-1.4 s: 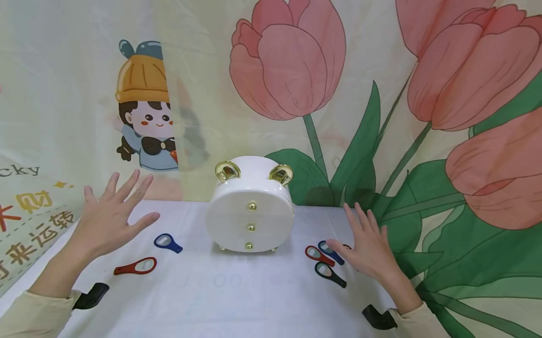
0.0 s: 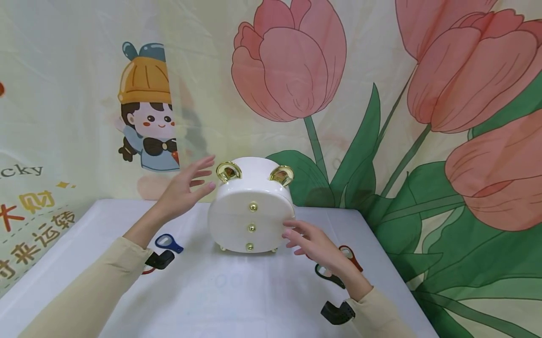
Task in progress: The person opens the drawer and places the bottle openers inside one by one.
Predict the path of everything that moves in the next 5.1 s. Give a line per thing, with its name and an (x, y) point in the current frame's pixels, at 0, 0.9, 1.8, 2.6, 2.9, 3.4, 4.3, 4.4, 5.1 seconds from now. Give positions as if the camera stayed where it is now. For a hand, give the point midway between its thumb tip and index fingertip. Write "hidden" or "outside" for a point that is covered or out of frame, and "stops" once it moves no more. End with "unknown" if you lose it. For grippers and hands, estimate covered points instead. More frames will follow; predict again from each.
white top drawer with gold knob: (252, 206) (252, 206) (252, 205) (251, 207) (252, 209) (253, 214) (252, 222) (252, 223) (252, 227)
left hand: (212, 171) (228, 171) stops
right hand: (282, 229) (251, 216) (247, 209) (247, 211) (248, 215) (249, 220) (248, 231) (248, 232) (247, 239)

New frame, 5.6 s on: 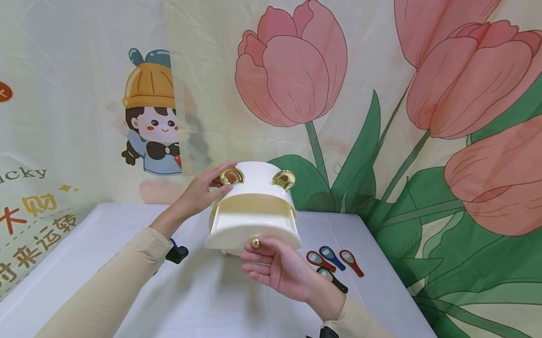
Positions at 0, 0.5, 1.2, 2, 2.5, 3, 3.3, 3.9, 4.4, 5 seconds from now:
right hand: (250, 246) (249, 248) (250, 250) (297, 265) (319, 253) (325, 261) (327, 272) (327, 281) stops

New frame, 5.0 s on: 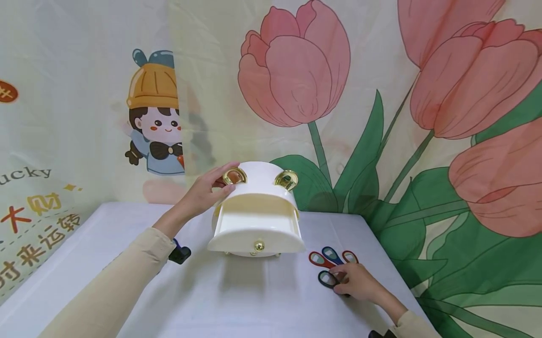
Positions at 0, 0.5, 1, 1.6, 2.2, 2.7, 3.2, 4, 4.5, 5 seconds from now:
black bottle opener: (333, 283) (333, 271) (331, 242) (318, 219) (294, 207) (274, 207) (257, 213) (243, 221) (238, 226) (237, 226)
right hand: (330, 284) (330, 274) (330, 243) (317, 220) (292, 209) (273, 209) (255, 214) (240, 222) (238, 226) (237, 226)

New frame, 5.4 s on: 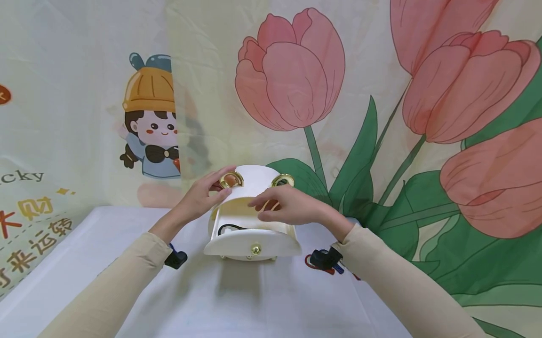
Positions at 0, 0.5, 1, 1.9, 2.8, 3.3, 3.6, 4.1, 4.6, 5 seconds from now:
red bottle opener: (316, 265) (316, 265) (316, 265) (316, 265) (320, 263) (320, 265) (319, 267) (319, 267) (324, 258) (332, 243)
right hand: (252, 214) (301, 208) (327, 223) (322, 254) (316, 265) (313, 268) (313, 270) (313, 270) (320, 264) (326, 247)

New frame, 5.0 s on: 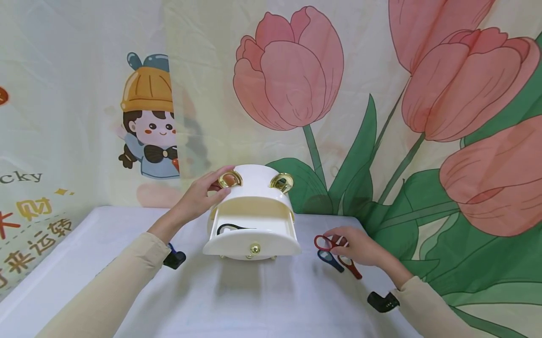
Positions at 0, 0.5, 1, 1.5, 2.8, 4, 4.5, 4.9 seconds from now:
red bottle opener: (329, 243) (325, 226) (307, 213) (287, 211) (264, 224) stops
right hand: (325, 246) (322, 228) (304, 216) (285, 214) (261, 226) (262, 228) (283, 218) (298, 224)

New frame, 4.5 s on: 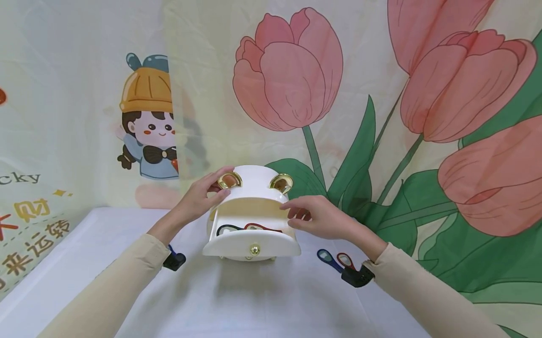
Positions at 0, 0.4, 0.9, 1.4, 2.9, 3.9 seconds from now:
white top drawer with gold knob: (252, 239) (252, 239) (252, 239) (252, 239) (252, 233) (251, 218)
right hand: (283, 219) (297, 225) (307, 251) (285, 270) (247, 245) (247, 226)

